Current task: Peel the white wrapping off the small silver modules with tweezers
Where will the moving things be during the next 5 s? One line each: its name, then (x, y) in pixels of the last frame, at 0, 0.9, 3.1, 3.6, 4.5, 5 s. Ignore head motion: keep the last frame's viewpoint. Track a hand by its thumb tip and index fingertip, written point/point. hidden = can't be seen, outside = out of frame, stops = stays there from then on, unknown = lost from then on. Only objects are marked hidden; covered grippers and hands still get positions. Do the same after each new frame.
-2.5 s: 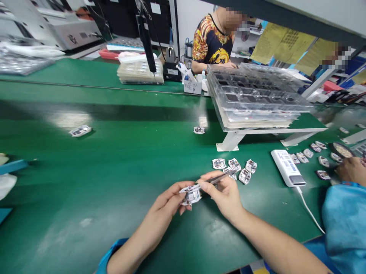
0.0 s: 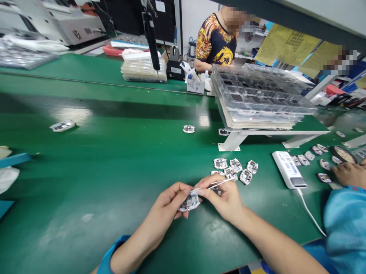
metal tweezers: (215, 184) (213, 184) (218, 184) (218, 187) (223, 181) (219, 189)
small white and silver module: (190, 202) (190, 200) (151, 125) (131, 126) stops
small white and silver module: (189, 129) (189, 129) (189, 129) (182, 123) (198, 193) (195, 197)
left hand: (195, 187)/(194, 197) (195, 187)/(192, 197) (158, 124)/(150, 124) (178, 133)/(173, 129) (198, 191)/(198, 183) (201, 198)/(200, 190)
right hand: (198, 192)/(199, 190) (199, 189)/(201, 188) (200, 187)/(202, 184) (201, 189)/(202, 186) (205, 183)/(206, 184) (198, 192)/(199, 194)

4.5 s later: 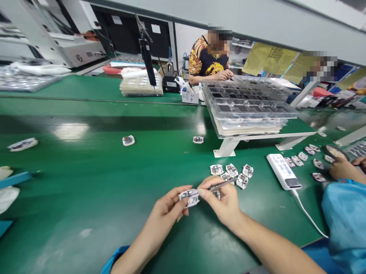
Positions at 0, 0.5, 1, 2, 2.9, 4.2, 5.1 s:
metal tweezers: (216, 186) (212, 194) (210, 188) (209, 184) (212, 182) (212, 185) (209, 185)
left hand: (194, 198)/(194, 190) (197, 205)/(197, 197) (193, 198)/(192, 193) (188, 193)/(192, 192) (194, 199)/(193, 191) (189, 191)/(192, 190) (191, 198)/(194, 193)
right hand: (199, 189)/(200, 190) (193, 198)/(194, 200) (198, 193)/(199, 192) (197, 186)/(201, 189) (199, 185)/(203, 185) (199, 188)/(200, 188) (196, 188)/(199, 189)

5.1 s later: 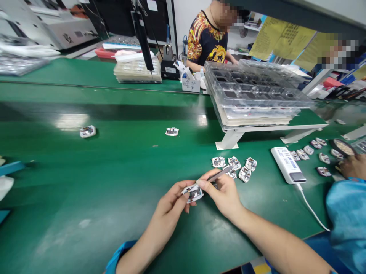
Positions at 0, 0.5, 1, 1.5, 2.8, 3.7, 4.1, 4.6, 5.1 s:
metal tweezers: (212, 179) (212, 179) (213, 179) (213, 178) (214, 186) (211, 184) (210, 183) (212, 185) (214, 184)
small white and silver module: (193, 193) (192, 193) (192, 193) (194, 193) (171, 209) hidden (184, 203) (194, 204) (180, 161)
left hand: (192, 191)/(195, 186) (193, 193)/(195, 186) (194, 195)/(195, 184) (190, 187)/(193, 185) (190, 187)/(191, 194) (191, 187)/(190, 196) (191, 189)/(191, 191) (189, 188)/(190, 191) (184, 167)/(183, 160)
right hand: (198, 181)/(200, 182) (198, 182)/(201, 182) (199, 182)/(201, 183) (199, 181)/(201, 178) (197, 192)/(197, 192) (197, 190)/(198, 189) (198, 186)/(200, 185) (196, 190)/(196, 188) (198, 186)/(199, 184)

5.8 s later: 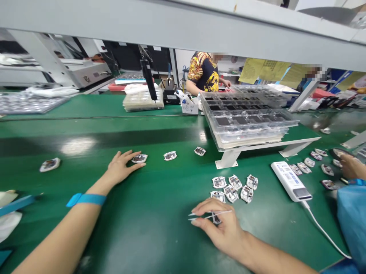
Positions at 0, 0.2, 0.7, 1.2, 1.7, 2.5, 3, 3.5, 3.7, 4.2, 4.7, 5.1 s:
metal tweezers: (209, 215) (210, 214) (218, 214) (218, 209) (214, 218) (214, 201) (214, 200) (214, 199) (215, 199) (215, 199) stops
small white and silver module: (140, 158) (138, 164) (192, 243) (180, 242) (173, 249) (186, 229) (188, 228) (190, 227) (190, 227) (189, 226) (188, 226) (185, 227)
left hand: (150, 158)/(141, 156) (153, 164)/(142, 161) (200, 221)/(197, 199) (197, 224)/(197, 203) (197, 227)/(201, 212) (191, 214)/(195, 209) (196, 215)/(197, 208) (198, 219)/(197, 209) (199, 221)/(198, 208) stops
right hand: (193, 221)/(194, 217) (196, 217)/(195, 214) (198, 218)/(199, 218) (199, 214)/(199, 214) (194, 224)/(194, 225) (201, 204)/(204, 205) (202, 202)/(204, 203) (200, 205)/(204, 205) (200, 205)/(204, 205) (201, 203)/(205, 204) (201, 205)/(204, 206) (201, 206)/(203, 207)

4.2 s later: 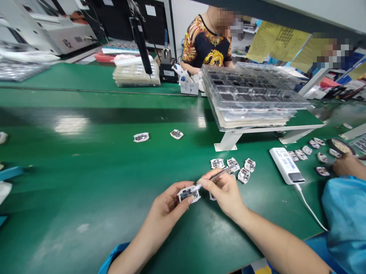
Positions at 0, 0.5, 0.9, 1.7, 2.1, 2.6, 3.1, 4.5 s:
metal tweezers: (214, 177) (214, 179) (213, 180) (215, 182) (213, 182) (213, 179) (213, 178) (214, 186)
small white and silver module: (189, 194) (189, 194) (189, 195) (188, 194) (190, 196) (191, 195) (192, 196) (102, 187)
left hand: (196, 196)/(194, 186) (196, 197)/(194, 187) (195, 198)/(195, 187) (190, 188)/(192, 185) (187, 187)/(194, 188) (188, 191)/(195, 188) (190, 196)/(196, 190) (108, 191)/(106, 182)
right hand: (199, 180)/(203, 182) (199, 182)/(202, 183) (199, 183)/(201, 184) (199, 185)/(200, 185) (195, 187)/(197, 187) (198, 183)/(199, 184) (197, 183)/(200, 184) (200, 190)/(202, 186)

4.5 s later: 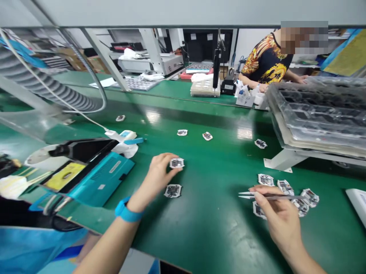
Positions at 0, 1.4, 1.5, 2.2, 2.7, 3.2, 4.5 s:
metal tweezers: (270, 196) (265, 195) (268, 195) (263, 198) (264, 203) (283, 192) (266, 202)
small white and silver module: (177, 163) (158, 162) stops
small white and silver module: (208, 136) (208, 136) (208, 136) (239, 171) (247, 178) stops
small white and silver module: (173, 191) (231, 196) (232, 190) (232, 190) (232, 190) (232, 190) (236, 204)
small white and silver module: (261, 144) (261, 144) (261, 144) (261, 144) (248, 141) (257, 168) (257, 168)
left hand: (182, 167)/(181, 161) (232, 194)/(237, 194) (227, 172)/(230, 167) (247, 171)/(248, 159) (252, 146)/(254, 137) (251, 162)/(250, 158) (245, 213)/(243, 203)
right hand: (255, 194)/(255, 192) (253, 193)/(252, 191) (253, 193)/(253, 192) (251, 196)/(251, 193) (246, 205)/(253, 195) (268, 187)/(267, 187) (246, 198)/(246, 199)

